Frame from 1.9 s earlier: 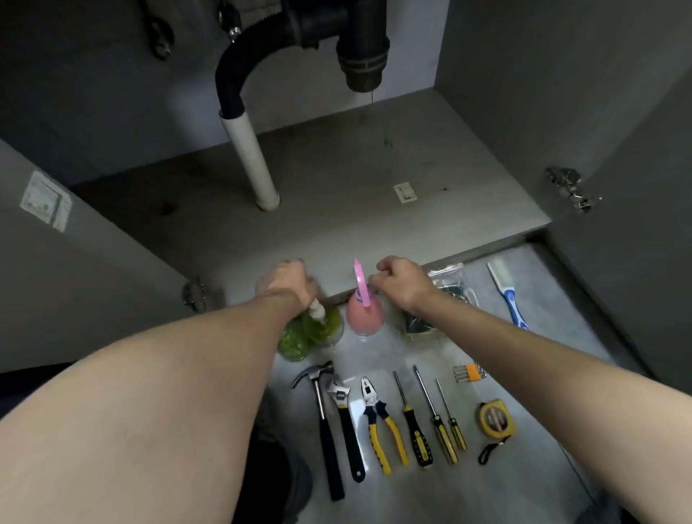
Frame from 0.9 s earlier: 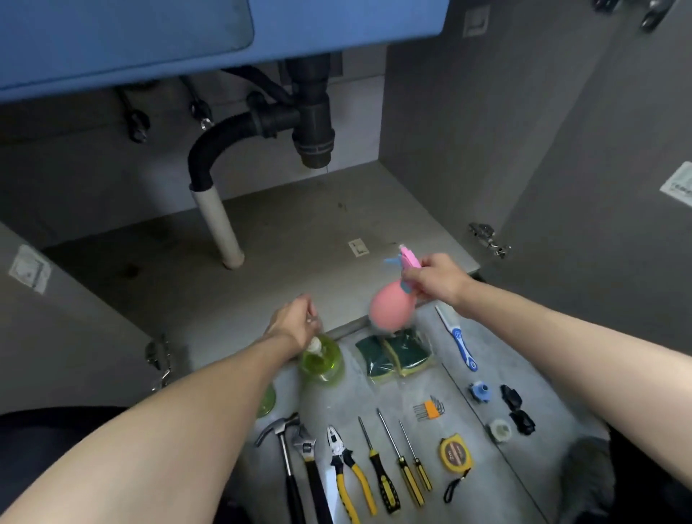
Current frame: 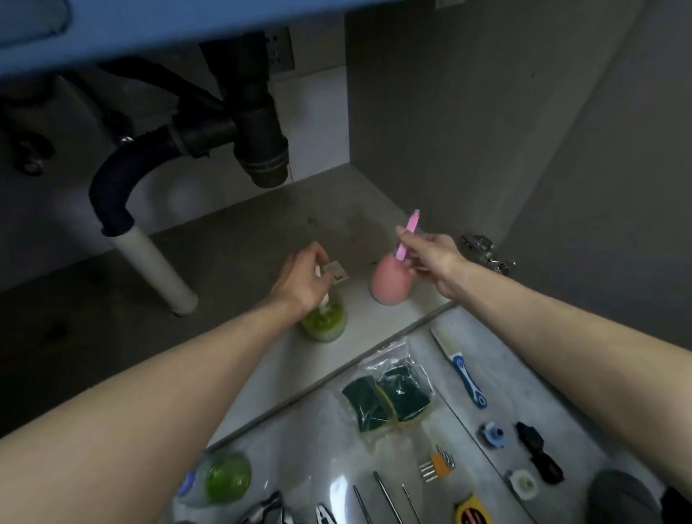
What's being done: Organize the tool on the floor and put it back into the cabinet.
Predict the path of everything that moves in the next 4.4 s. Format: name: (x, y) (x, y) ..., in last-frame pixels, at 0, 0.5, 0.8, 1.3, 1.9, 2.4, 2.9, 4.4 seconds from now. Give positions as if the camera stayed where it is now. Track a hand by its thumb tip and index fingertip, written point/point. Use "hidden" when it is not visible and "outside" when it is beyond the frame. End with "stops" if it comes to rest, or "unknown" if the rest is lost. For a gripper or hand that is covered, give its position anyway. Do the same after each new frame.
pink spray bottle: (395, 272) (394, 266) (395, 258) (395, 216) (395, 211) stops
green soap pump bottle: (323, 316) (322, 313) (328, 301) (341, 272) (391, 259) (415, 248) stops
clear plastic bottle with blue cap: (218, 479) (218, 479) (218, 479) (218, 479) (218, 479) (218, 479) (218, 479) (370, 405)
left hand: (331, 271)/(326, 262) (337, 319)/(304, 289) (346, 311)/(326, 287) (356, 287)/(340, 255) (393, 275)/(389, 238) (393, 248)/(398, 233) (353, 271)/(357, 272) (372, 403)/(348, 408)
right hand: (395, 231)/(403, 249) (382, 279)/(414, 253) (381, 277)/(404, 253) (382, 235)/(404, 216) (429, 269)/(437, 243) (401, 257)/(434, 233) (408, 259)/(441, 238) (362, 465)/(372, 392)

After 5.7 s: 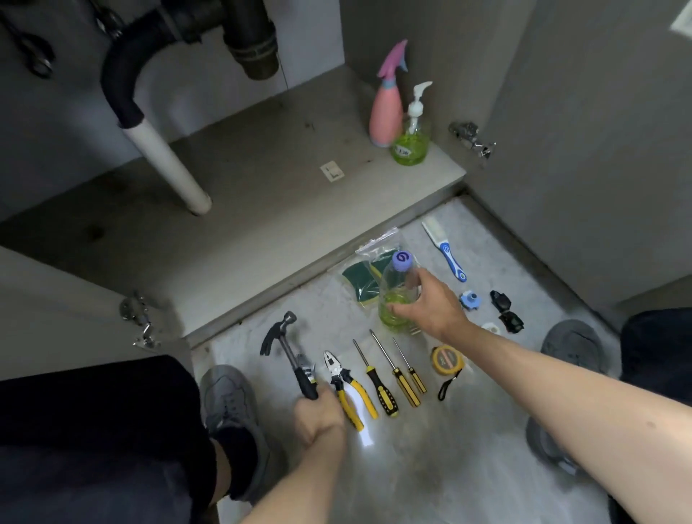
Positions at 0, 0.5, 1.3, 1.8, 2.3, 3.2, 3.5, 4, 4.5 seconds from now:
clear plastic bottle with blue cap: (399, 295) (436, 156) (438, 150) stops
claw hammer: (292, 357) (319, 220) (273, 204) (177, 246) (169, 239) (174, 266) (173, 278) (169, 276) (165, 275)
adjustable wrench: (308, 370) (308, 370) (308, 370) (308, 387) (299, 382) (238, 259) (224, 262) (213, 264) (199, 263)
left hand: (317, 381)/(325, 401) (327, 259)/(330, 268) (281, 237)/(280, 244) (195, 274)/(192, 284) (189, 260)/(181, 269) (187, 269)/(182, 284) (184, 274)/(178, 290) (178, 279)/(177, 295) (174, 280)/(174, 293)
right hand: (384, 308)/(402, 283) (420, 160)/(446, 146) (419, 175)/(449, 161) (305, 392)/(321, 389) (307, 397)/(310, 374) (248, 268)/(253, 262) (233, 272)/(237, 258) (230, 281)/(233, 274) (217, 290)/(222, 280)

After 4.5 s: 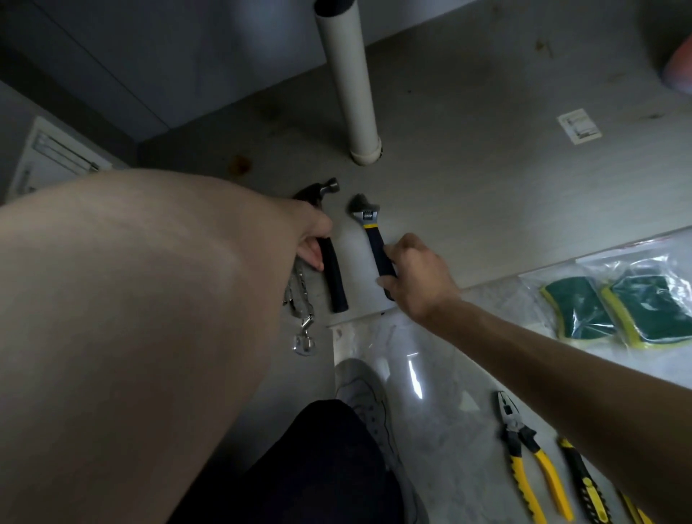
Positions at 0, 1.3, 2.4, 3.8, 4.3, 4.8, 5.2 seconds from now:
adjustable wrench: (375, 242) (357, 233) stops
yellow-handled pliers: (526, 451) (526, 451) (530, 446) hidden hidden (397, 231) (397, 233)
black and yellow screwdriver: (582, 478) (582, 478) (577, 458) (462, 223) (432, 230) (426, 228) (426, 228)
left hand: (321, 245)/(319, 261) (504, 259)/(477, 247) (563, 462)/(505, 437) unknown
right hand: (380, 277)/(387, 265) (605, 438)/(601, 451) (583, 496)/(586, 488) (455, 251)/(470, 249) (436, 262)/(444, 245) (464, 272)/(471, 261) outside

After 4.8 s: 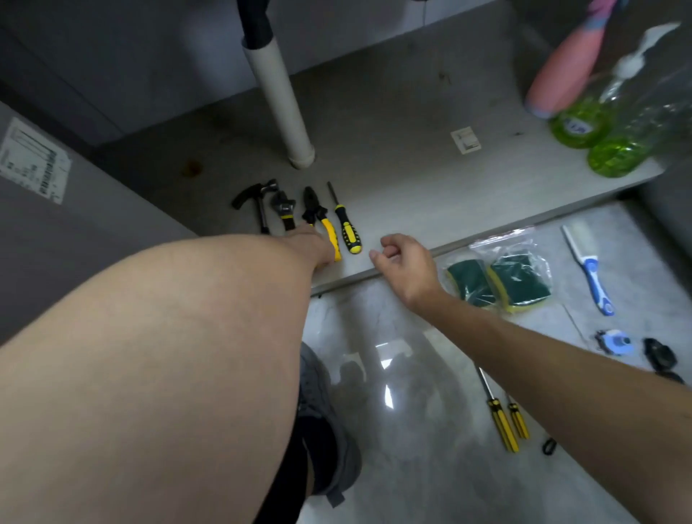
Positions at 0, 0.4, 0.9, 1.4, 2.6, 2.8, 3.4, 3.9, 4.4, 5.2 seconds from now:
long yellow screwdriver: (496, 411) (496, 411) (496, 411) (496, 411) (434, 340) (415, 261) (383, 218) (379, 207) (371, 218) (367, 220)
small yellow screwdriver: (516, 414) (516, 414) (515, 402) (556, 415) (523, 399) (502, 363) (474, 324) (421, 200) (404, 213) (404, 213)
left hand: (326, 261)/(313, 253) (426, 382)/(405, 370) (464, 442)/(452, 437) (487, 430)/(476, 428) (435, 359)/(422, 355) (415, 280)/(407, 277) (396, 216)/(388, 207) (381, 205)/(377, 207) (373, 211)/(356, 194) (364, 203)/(355, 198)
right hand: (372, 252)/(381, 245) (552, 422)/(551, 441) (540, 437)/(535, 422) (546, 423)/(556, 434) (517, 413)/(515, 419) (493, 376)/(493, 382) (462, 332)/(460, 336) (416, 205)/(420, 208) (408, 223)/(411, 217) (405, 224)/(413, 217)

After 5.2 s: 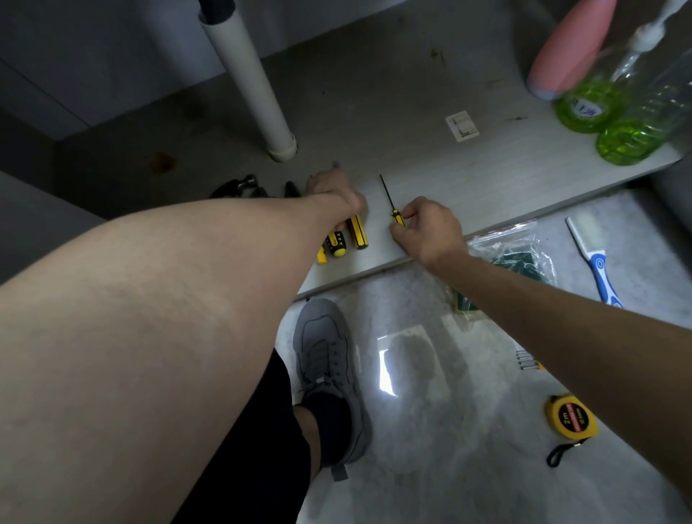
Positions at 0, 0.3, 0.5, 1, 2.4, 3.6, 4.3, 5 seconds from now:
small yellow screwdriver: (394, 210) (379, 204) stops
hex key set in orange holder: (529, 360) (529, 360) (529, 360) (529, 360) (540, 364) (399, 168) (392, 172) (385, 175)
yellow tape measure: (571, 417) (571, 417) (571, 417) (571, 417) (566, 413) (446, 218) (415, 212) (406, 205)
left hand: (349, 200)/(340, 194) (341, 166)/(337, 180) (333, 167)/(326, 181) (389, 228)/(383, 239) (544, 366)/(532, 354) (401, 160)/(399, 150) (390, 161)/(396, 152) (379, 157)/(384, 154)
right hand: (396, 222)/(404, 214) (381, 214)/(387, 207) (374, 215)/(381, 207) (474, 273)/(475, 279) (556, 427)/(580, 397) (425, 229)/(450, 210) (404, 220)/(427, 195) (391, 209)/(418, 193)

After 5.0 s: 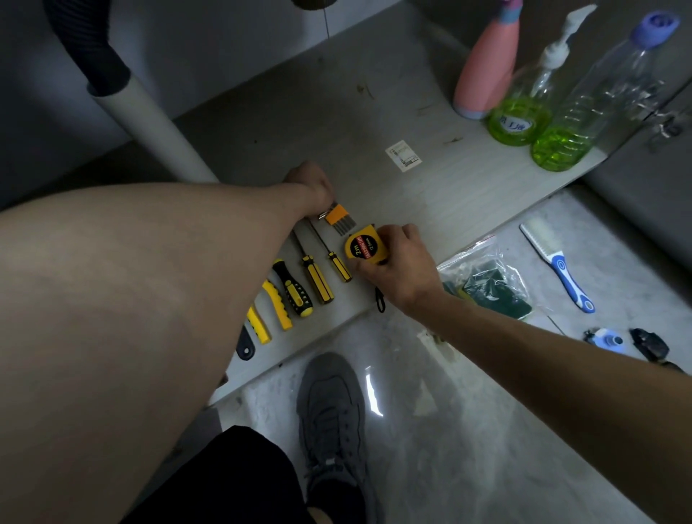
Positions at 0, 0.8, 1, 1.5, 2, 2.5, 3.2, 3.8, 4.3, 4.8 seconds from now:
green and yellow sponge in clear bag: (439, 312) (439, 312) (454, 322) (443, 299) (425, 326) (459, 374) (445, 114) (465, 137) (464, 126) (477, 115)
green and yellow sponge in clear bag: (494, 288) (493, 297) (494, 293) (562, 401) (557, 403) (582, 403) (514, 184) (508, 166) (507, 168) (543, 178)
left hand: (327, 199)/(331, 195) (491, 248)/(494, 251) (460, 292)/(468, 286) (477, 307)/(443, 293) (454, 361)/(442, 348) (478, 391)/(467, 372) (426, 149)/(441, 89) (429, 155)/(477, 112) (473, 155)/(467, 132) (534, 173)/(549, 164)
right hand: (351, 255)/(375, 231) (486, 316)/(517, 284) (480, 307)/(524, 280) (554, 426)/(604, 389) (555, 429)/(595, 394) (586, 436)/(612, 391) (521, 207)/(535, 186) (506, 217)/(514, 177) (504, 220)/(512, 178) (592, 280)/(585, 268)

